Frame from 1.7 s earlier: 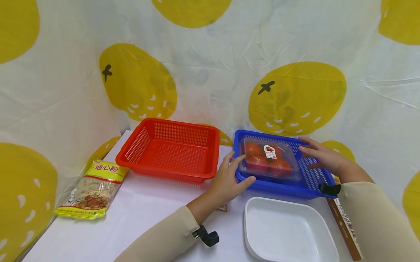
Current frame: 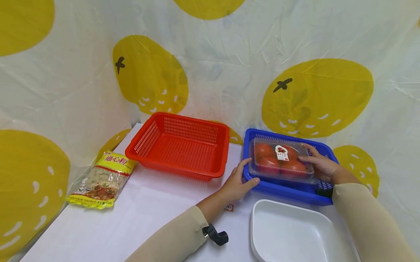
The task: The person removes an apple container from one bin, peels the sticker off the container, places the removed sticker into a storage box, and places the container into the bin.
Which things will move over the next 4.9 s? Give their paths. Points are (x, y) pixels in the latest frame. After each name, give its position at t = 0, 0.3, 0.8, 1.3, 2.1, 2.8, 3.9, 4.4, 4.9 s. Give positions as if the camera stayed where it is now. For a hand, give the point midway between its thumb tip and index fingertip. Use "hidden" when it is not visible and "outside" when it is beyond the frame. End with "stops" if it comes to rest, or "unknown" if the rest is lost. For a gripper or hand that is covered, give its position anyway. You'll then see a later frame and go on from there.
clear plastic container of red fruit: (282, 160) (284, 157) (291, 149) (294, 144) (294, 147) (262, 161) (195, 174) (168, 186) (159, 204)
white sticker with red fruit picture: (282, 153) (284, 150) (292, 142) (295, 135) (296, 137) (264, 149) (201, 163) (174, 174) (165, 193)
left hand: (259, 169) (259, 169) (260, 169) (260, 167) (250, 160) (225, 145) (176, 141) (151, 153) (141, 169)
right hand: (305, 149) (309, 146) (319, 139) (325, 132) (323, 136) (297, 144) (236, 157) (211, 169) (200, 187)

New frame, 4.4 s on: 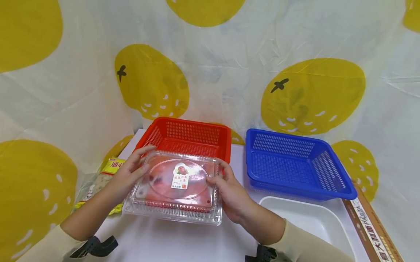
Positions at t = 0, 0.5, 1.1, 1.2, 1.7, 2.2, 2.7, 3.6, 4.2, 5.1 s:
clear plastic container of red fruit: (176, 187) (168, 205) (174, 209) stops
white sticker with red fruit picture: (180, 176) (172, 195) (177, 199) (176, 199) (177, 198) (177, 198) (176, 199) (200, 195) (274, 204) (294, 241)
left hand: (157, 156) (148, 173) (157, 181) (157, 182) (161, 183) stops
right hand: (215, 169) (206, 187) (208, 194) (207, 195) (207, 193) (200, 191) (178, 192) (206, 183) (280, 192) (301, 234)

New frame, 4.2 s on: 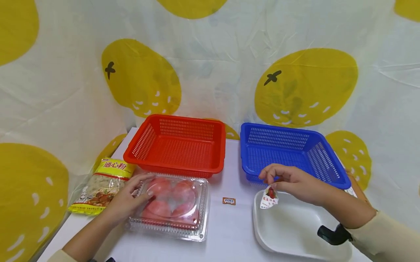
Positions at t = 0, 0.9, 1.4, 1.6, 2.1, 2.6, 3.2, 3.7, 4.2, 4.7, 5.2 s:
clear plastic container of red fruit: (169, 205) (171, 205) (169, 205) (169, 205) (169, 205) (169, 205) (168, 204) (166, 206) (168, 207) (176, 203) (184, 195)
white sticker with red fruit picture: (269, 198) (289, 233) stops
left hand: (157, 184) (157, 184) (150, 179) (138, 165) (132, 148) (142, 153) stops
right hand: (275, 187) (296, 226) (285, 217) (263, 206) (217, 192) (207, 189) (201, 190) (199, 189) (201, 190) (212, 188) (222, 177)

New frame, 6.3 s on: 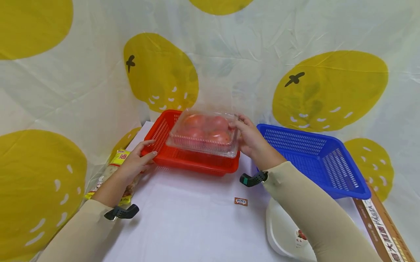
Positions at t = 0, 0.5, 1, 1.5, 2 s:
clear plastic container of red fruit: (205, 132) (196, 134) (188, 133) (186, 134) (187, 138)
right hand: (236, 118) (221, 122) (213, 117) (211, 120) (212, 128)

